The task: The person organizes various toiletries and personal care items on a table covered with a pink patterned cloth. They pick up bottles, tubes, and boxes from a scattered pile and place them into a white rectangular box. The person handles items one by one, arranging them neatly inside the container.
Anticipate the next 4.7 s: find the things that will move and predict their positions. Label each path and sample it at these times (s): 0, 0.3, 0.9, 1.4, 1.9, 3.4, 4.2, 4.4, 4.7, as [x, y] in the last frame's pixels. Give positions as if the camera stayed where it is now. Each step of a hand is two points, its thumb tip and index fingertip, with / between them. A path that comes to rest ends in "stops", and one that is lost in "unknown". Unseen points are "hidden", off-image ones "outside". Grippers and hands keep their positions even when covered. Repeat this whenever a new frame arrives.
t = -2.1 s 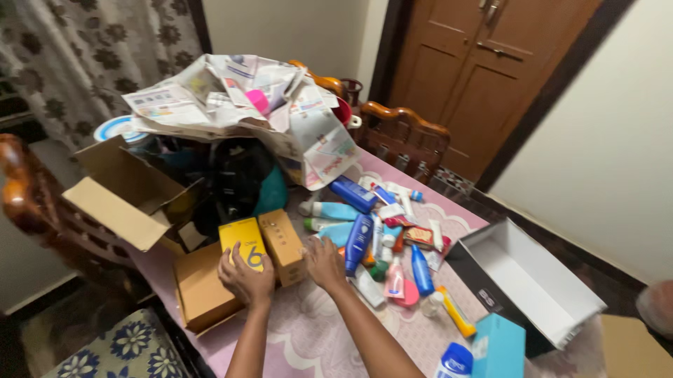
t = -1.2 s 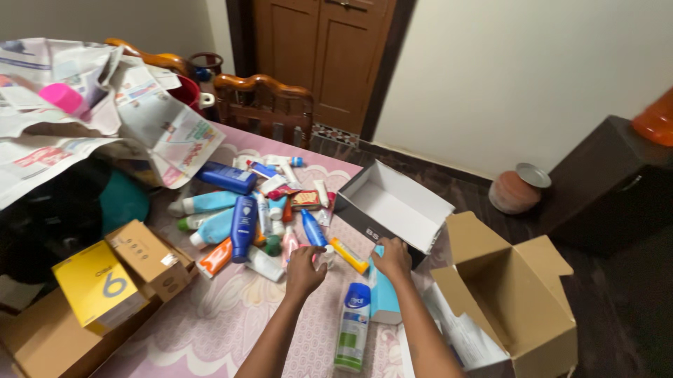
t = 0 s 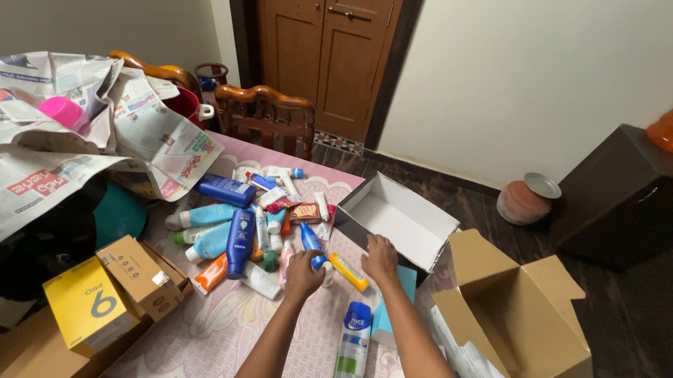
black shoebox with white interior: [397, 223] [396, 225] [392, 230] stops
yellow bottle with orange cap: [348, 272] [348, 272] [348, 272] [348, 272] [348, 272] [349, 257] [353, 221] [350, 215] [348, 212]
left hand: [323, 269]/[320, 253] [321, 266]/[317, 251] [320, 257]/[318, 241] [333, 267]/[342, 245] [332, 266]/[343, 249] [324, 252]/[321, 238] [338, 238]/[334, 222] [337, 235]/[332, 223] [335, 225]/[333, 214]
right hand: [363, 255]/[369, 236] [372, 246]/[375, 225] [374, 258]/[365, 243] [383, 264]/[371, 256] [386, 266]/[374, 258] [349, 267]/[353, 243] [350, 222]/[358, 209] [347, 215]/[355, 203] [345, 213]/[353, 202]

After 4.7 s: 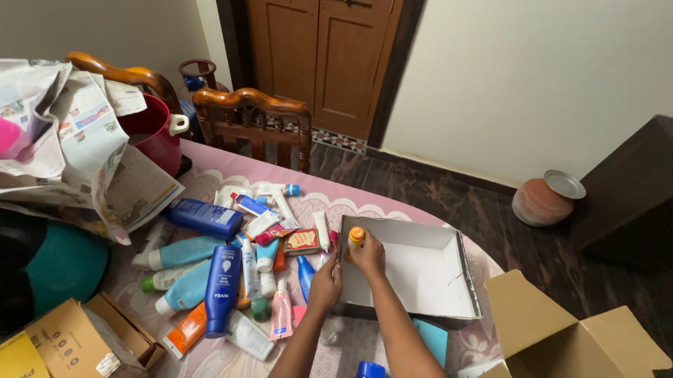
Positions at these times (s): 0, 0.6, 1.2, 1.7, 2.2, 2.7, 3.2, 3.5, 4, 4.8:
small bright blue bottle: [305, 276] [305, 276] [305, 276] [305, 276] [305, 276] [309, 291] [304, 280] [303, 280] [292, 262] [345, 249]
left hand: [339, 265]/[336, 249] [339, 270]/[337, 253] [340, 269]/[337, 253] [336, 272]/[331, 257] [294, 276]/[287, 265] [287, 279]/[283, 269] [285, 279]/[281, 269] [287, 278]/[282, 269] [287, 263]/[277, 252] [338, 254]/[332, 237]
right hand: [350, 244]/[360, 230] [350, 250]/[354, 239] [354, 248]/[354, 240] [355, 258]/[359, 243] [313, 269]/[313, 259] [304, 281]/[306, 271] [302, 287]/[312, 270] [298, 294]/[314, 261] [285, 278]/[297, 260] [337, 261]/[353, 236]

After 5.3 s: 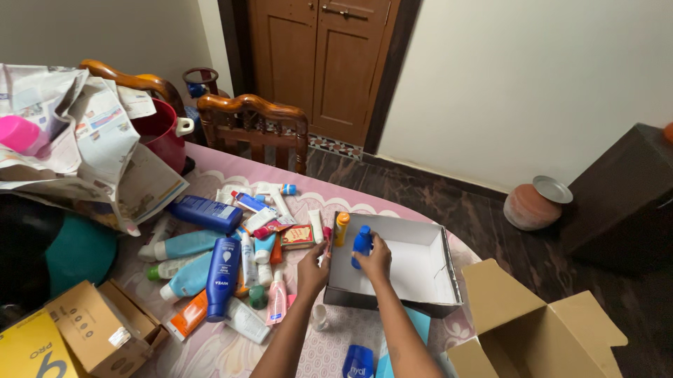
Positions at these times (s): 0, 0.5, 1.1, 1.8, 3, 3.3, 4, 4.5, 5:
small bright blue bottle: [362, 247] [357, 239] [358, 237] [355, 230] stops
left hand: [329, 254]/[325, 242] [330, 252]/[327, 239] [330, 253]/[328, 238] [330, 253]/[328, 238] [329, 257]/[324, 243] [318, 262]/[313, 248] [240, 279]/[233, 266] [197, 303]/[189, 292] [214, 309]/[208, 298]
right hand: [353, 253]/[369, 232] [349, 247]/[364, 228] [352, 250]/[366, 235] [361, 249]/[365, 237] [357, 257]/[365, 238] [353, 259]/[361, 238] [295, 267]/[298, 245] [259, 288]/[259, 271] [269, 289]/[268, 278]

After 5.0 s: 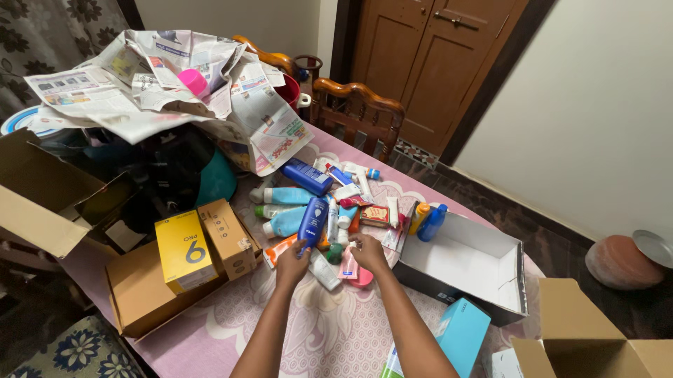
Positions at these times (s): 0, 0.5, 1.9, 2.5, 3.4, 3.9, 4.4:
dark blue Nivea bottle with droplet label: [311, 225] [310, 224] [292, 227] stops
left hand: [308, 249]/[303, 240] [319, 251]/[315, 242] [291, 257]/[279, 238] [305, 262]/[298, 233] [307, 260]/[298, 234] [305, 263]/[299, 234] [308, 255]/[298, 236]
right hand: [351, 248]/[351, 239] [351, 251]/[350, 243] [326, 242]/[319, 233] [327, 239]/[328, 238] [310, 242]/[320, 223] [313, 244]/[329, 224] [333, 232]/[340, 229]

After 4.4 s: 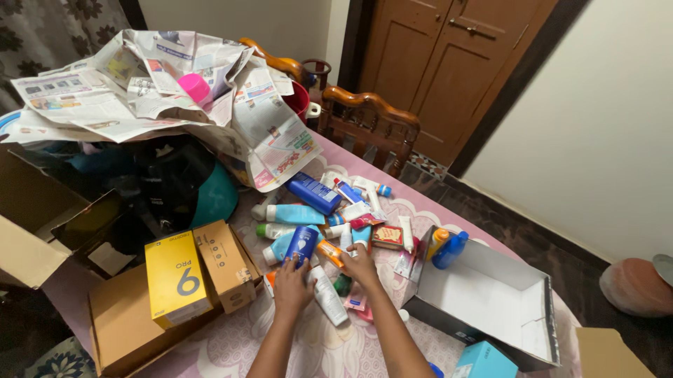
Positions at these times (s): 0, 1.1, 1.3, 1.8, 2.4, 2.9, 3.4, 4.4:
orange Santoor soap pack: [332, 253] [421, 266] [438, 269] [453, 272] [435, 282] [426, 289] stops
dark blue Nivea bottle with droplet label: [300, 250] [298, 264] stops
left hand: [315, 281]/[305, 259] [411, 264]/[405, 244] [428, 267]/[421, 250] [443, 277]/[440, 262] [426, 278]/[430, 264] [424, 276]/[420, 259] stops
right hand: [342, 255]/[350, 250] [418, 294]/[429, 254] [432, 291]/[446, 257] [449, 292]/[459, 262] [441, 300]/[439, 274] [431, 299]/[428, 280] [442, 305]/[440, 283] [439, 307]/[437, 287]

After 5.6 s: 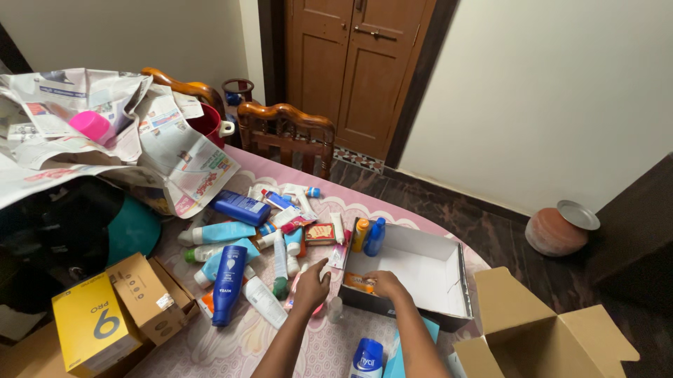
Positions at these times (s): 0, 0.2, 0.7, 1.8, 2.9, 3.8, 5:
red and cream soap box: [320, 233] [320, 233] [320, 233] [320, 233] [316, 234] [316, 233] [353, 241]
left hand: [329, 272]/[326, 256] [323, 273]/[319, 257] [290, 267]/[286, 252] [291, 244]/[288, 231] [297, 256]/[297, 238] [294, 256]/[297, 239] [334, 258]/[329, 243]
right hand: [377, 285]/[362, 276] [375, 278]/[362, 265] [330, 264]/[323, 252] [324, 251]/[321, 240] [329, 246]/[323, 224] [325, 245]/[324, 226] [359, 257]/[363, 231]

